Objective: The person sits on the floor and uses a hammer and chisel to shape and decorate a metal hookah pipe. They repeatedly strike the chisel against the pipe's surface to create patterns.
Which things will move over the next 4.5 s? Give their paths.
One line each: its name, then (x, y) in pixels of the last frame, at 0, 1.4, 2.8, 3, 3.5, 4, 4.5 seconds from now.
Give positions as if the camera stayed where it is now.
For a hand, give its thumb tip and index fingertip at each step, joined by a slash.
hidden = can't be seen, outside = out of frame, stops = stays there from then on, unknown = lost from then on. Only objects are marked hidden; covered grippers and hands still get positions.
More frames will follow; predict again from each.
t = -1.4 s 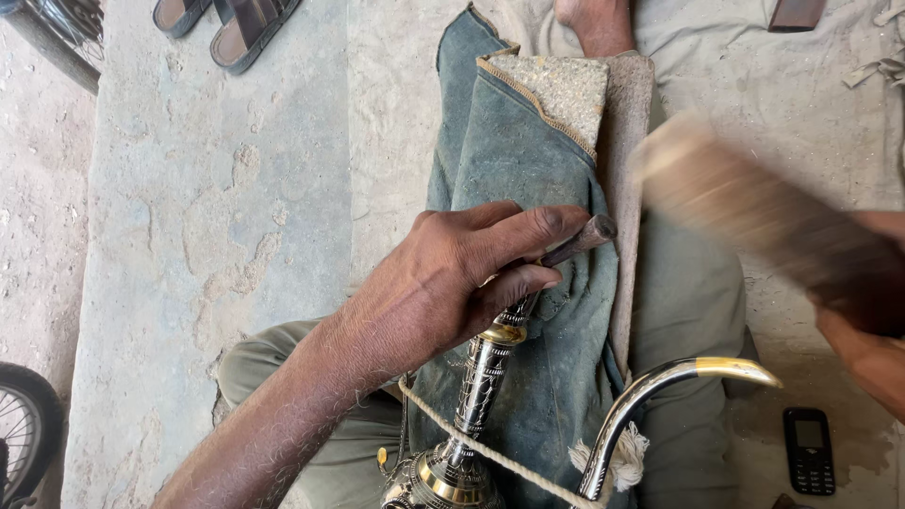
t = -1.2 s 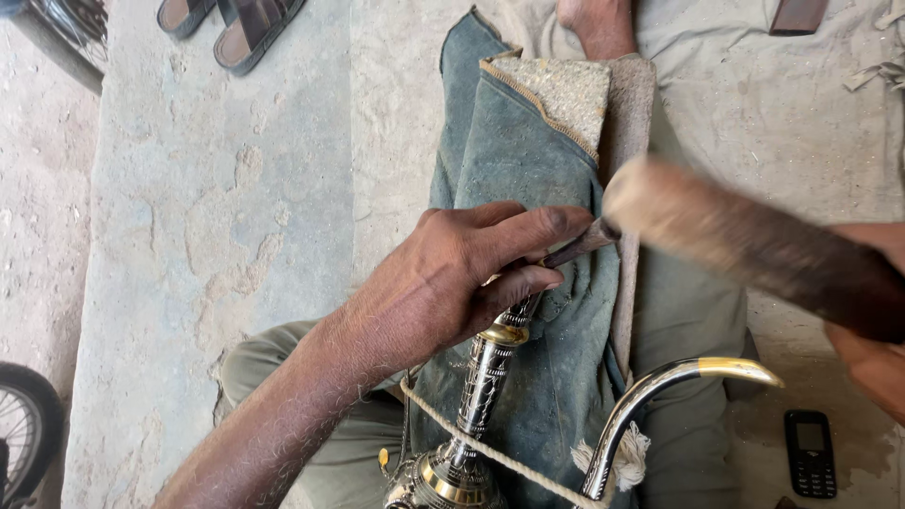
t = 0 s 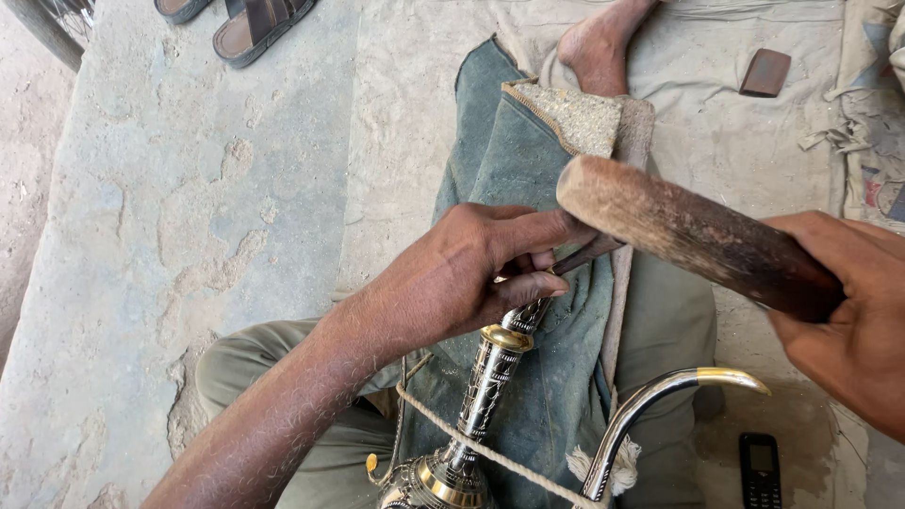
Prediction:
wooden mallet stick: (700, 238) (690, 209) outside (872, 326) (817, 224) (735, 258) (776, 233)
small steel chisel: (580, 256) (580, 250) (574, 247) (606, 250) (621, 244) (621, 241) (614, 240)
left hand: (567, 293)/(590, 224) (568, 287)/(593, 217) (565, 287)/(591, 227) (593, 283)/(617, 235) (596, 272)/(622, 220) (599, 275)/(630, 222) (599, 272)/(628, 216)
right hand: (763, 303)/(745, 255) (747, 274)/(729, 225) (827, 320)/(829, 277) (809, 297)/(847, 247) (745, 339)/(777, 312) (763, 343)/(765, 295) (771, 329)/(793, 278)

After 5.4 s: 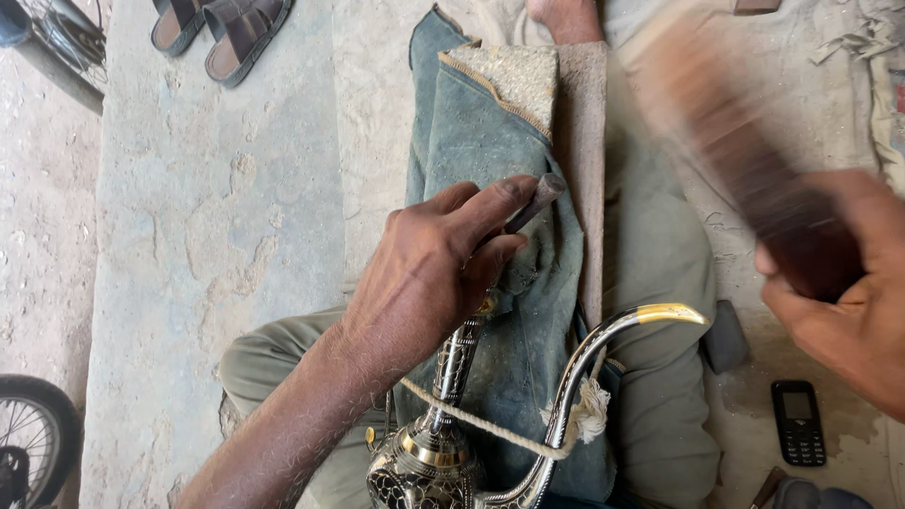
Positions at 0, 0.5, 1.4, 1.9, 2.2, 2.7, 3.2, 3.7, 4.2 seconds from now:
wooden mallet stick: (749, 156) (844, 131) (795, 132) (670, 193) (715, 139) (829, 140) (722, 156) (713, 155) (715, 218)
small steel chisel: (529, 206) (522, 208) (517, 207) (513, 210) (510, 214) (505, 219) (508, 214) (509, 222) (321, 237)
left hand: (517, 250)/(531, 187) (517, 247)/(525, 186) (516, 247)/(521, 191) (518, 244)/(517, 189) (515, 245)/(513, 190) (511, 248)/(508, 191) (514, 254)/(510, 202) (513, 253)/(510, 200) (350, 257)/(328, 241)
right hand: (765, 284)/(775, 221) (771, 245)/(779, 233) (769, 271)/(763, 206) (775, 264)/(771, 218) (758, 238)/(764, 173) (768, 240)/(798, 210) (772, 249)/(765, 193) (766, 254)/(768, 194) (733, 308)/(744, 268)

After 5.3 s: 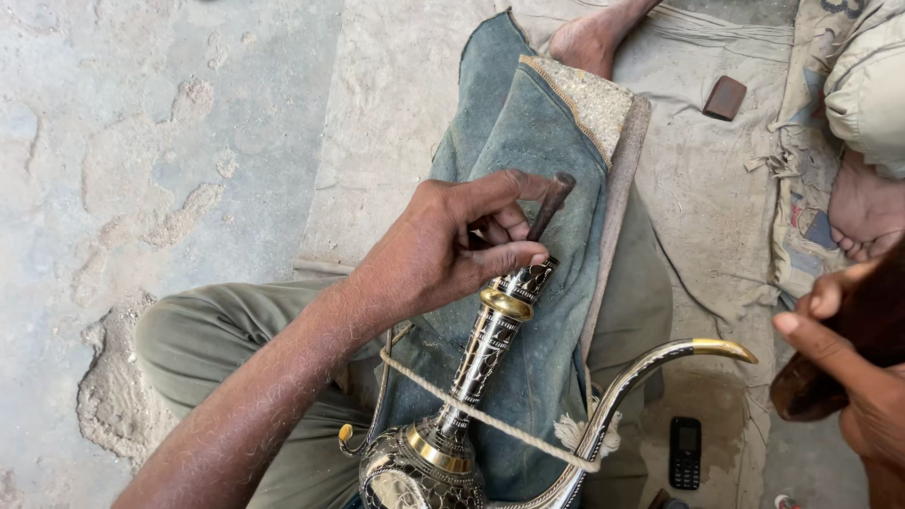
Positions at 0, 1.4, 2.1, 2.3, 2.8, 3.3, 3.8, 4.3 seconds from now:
wooden mallet stick: (863, 322) (865, 73) (858, 90) (862, 98) (759, 178) (836, 147) (807, 180) outside
small steel chisel: (546, 213) (527, 212) (529, 213) (531, 218) (531, 223) stops
left hand: (539, 259)/(546, 209) (531, 260)/(524, 190) (533, 262)/(527, 186) (534, 267)/(528, 196) (531, 268)/(526, 197) (532, 270)/(530, 197) stops
right hand: (785, 325)/(832, 296) (815, 229)/(838, 237) (806, 228)/(818, 213) (803, 231)/(816, 222) (813, 247)/(818, 220) (820, 246)/(833, 226) (776, 233)/(788, 208) (805, 253)/(823, 214)

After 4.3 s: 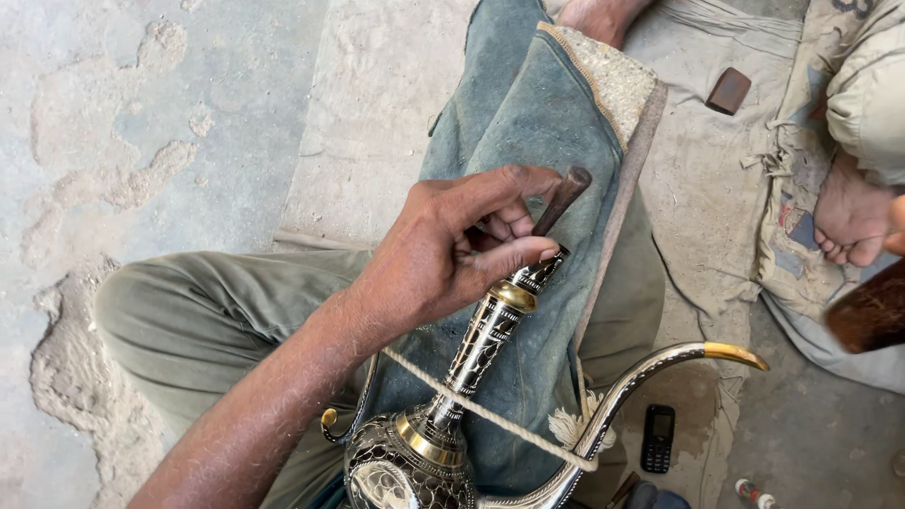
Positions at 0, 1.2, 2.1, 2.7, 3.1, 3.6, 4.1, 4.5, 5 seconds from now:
wooden mallet stick: (874, 308) (802, 125) (701, 166) (710, 177) (713, 194) (808, 161) (708, 209) (702, 216) (792, 184)
small steel chisel: (557, 206) (554, 173) (562, 185) (570, 186) (573, 186) (572, 192) (576, 195) (580, 196) (582, 185)
left hand: (549, 256)/(555, 185) (557, 224)/(564, 153) (567, 227)/(569, 159) (567, 231)/(572, 164) (570, 234)/(577, 162) (567, 236)/(578, 170) (568, 238)/(581, 173) (570, 241)/(584, 173) (580, 232)/(598, 170)
right hand: (778, 260)/(796, 225) (753, 247)/(762, 231) (746, 236)/(751, 232) (749, 252)/(757, 232) (737, 249)/(740, 226) (738, 277)/(756, 278) (745, 274)/(752, 234) (744, 283)/(760, 275) (758, 279)/(778, 285)

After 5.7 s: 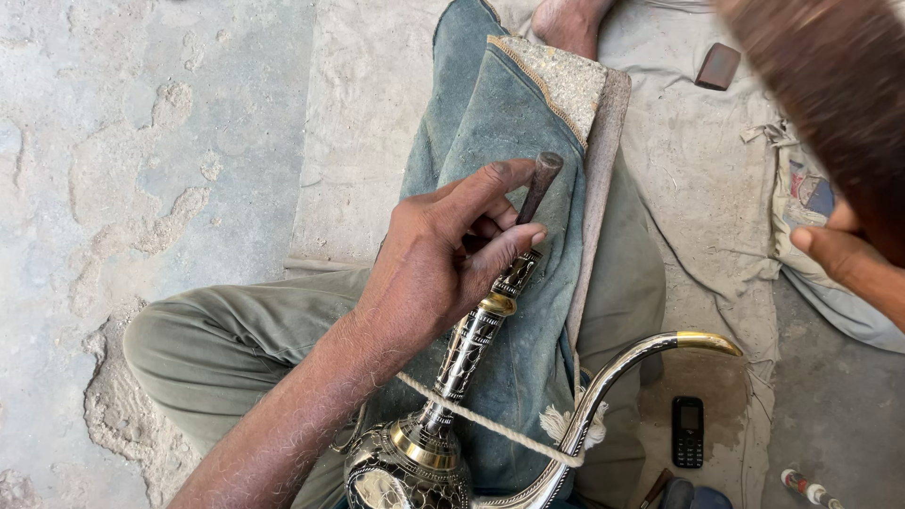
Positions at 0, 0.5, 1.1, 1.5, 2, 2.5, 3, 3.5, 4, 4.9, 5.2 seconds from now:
wooden mallet stick: (841, 99) (835, 97) (760, 168) (647, 351) (582, 398) (582, 398) (580, 362) (666, 320) (627, 262) (603, 276) (659, 253)
small steel chisel: (534, 194) (529, 196) (525, 243) (377, 337) (349, 349) (361, 347) (392, 290) (560, 254) (570, 258) stops
engraved metal hookah vessel with curved spout: (445, 394) (445, 394) (445, 394) (445, 394) (445, 394) (426, 404) (462, 399) stops
left hand: (540, 243)/(537, 173) (534, 241)/(528, 184) (541, 234)/(536, 215) (397, 353)/(370, 341) (369, 360)/(361, 337) (377, 357)/(371, 342) (415, 315)/(405, 298) (554, 281)/(581, 228) (556, 289)/(583, 236) stops
right hand: (782, 223)/(802, 213) (776, 217)/(798, 203) (775, 273)/(796, 260) (627, 374)/(645, 338) (532, 486)/(518, 490) (493, 498)/(464, 463) (570, 424)/(601, 366) (610, 409)/(634, 340) (634, 335)/(649, 296) (638, 331)/(637, 286) (639, 330)/(649, 297)

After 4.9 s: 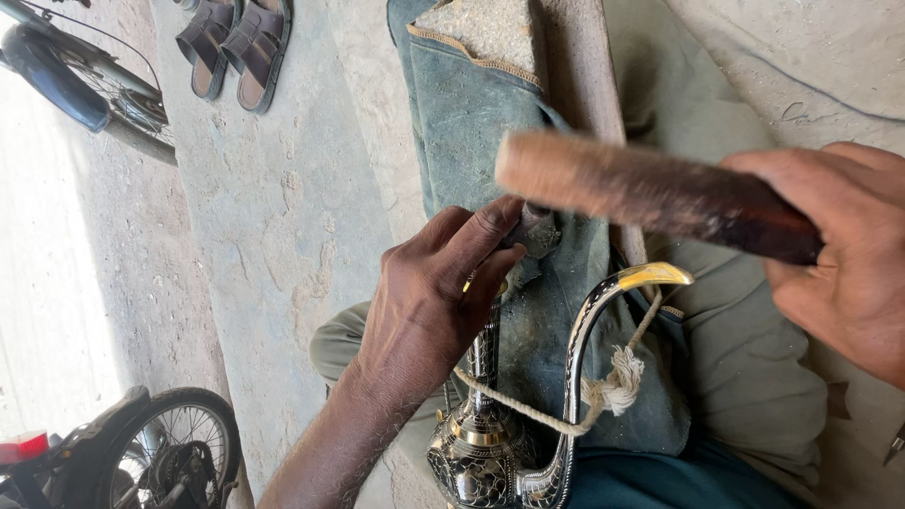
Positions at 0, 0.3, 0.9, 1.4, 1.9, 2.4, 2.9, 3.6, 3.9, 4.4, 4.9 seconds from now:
wooden mallet stick: (660, 195) (741, 122) (728, 138) (670, 204) (718, 142) (871, 411) (688, 329) (711, 313) (667, 373) (741, 290) (755, 292)
small steel chisel: (520, 226) (517, 227) (513, 234) (505, 239) (507, 236) (479, 288) (517, 296) (511, 288) (501, 290) (509, 283) (512, 284)
left hand: (518, 262)/(524, 196) (518, 263)/(519, 202) (516, 266)/(515, 208) (511, 268)/(513, 206) (507, 272)/(507, 210) (494, 320)/(479, 286) (512, 327)/(514, 280) (508, 320)/(507, 277) (506, 318)/(503, 277) (507, 320)/(506, 272) (507, 321)/(509, 271)
right hand: (761, 244)/(719, 186) (763, 241)/(751, 192) (743, 233)/(751, 177) (773, 257)/(728, 205) (746, 243)/(753, 206) (837, 358)/(830, 307) (725, 474)/(752, 349) (735, 465)/(766, 338) (700, 487)/(708, 352) (738, 458)/(768, 335) (752, 464)/(795, 328)

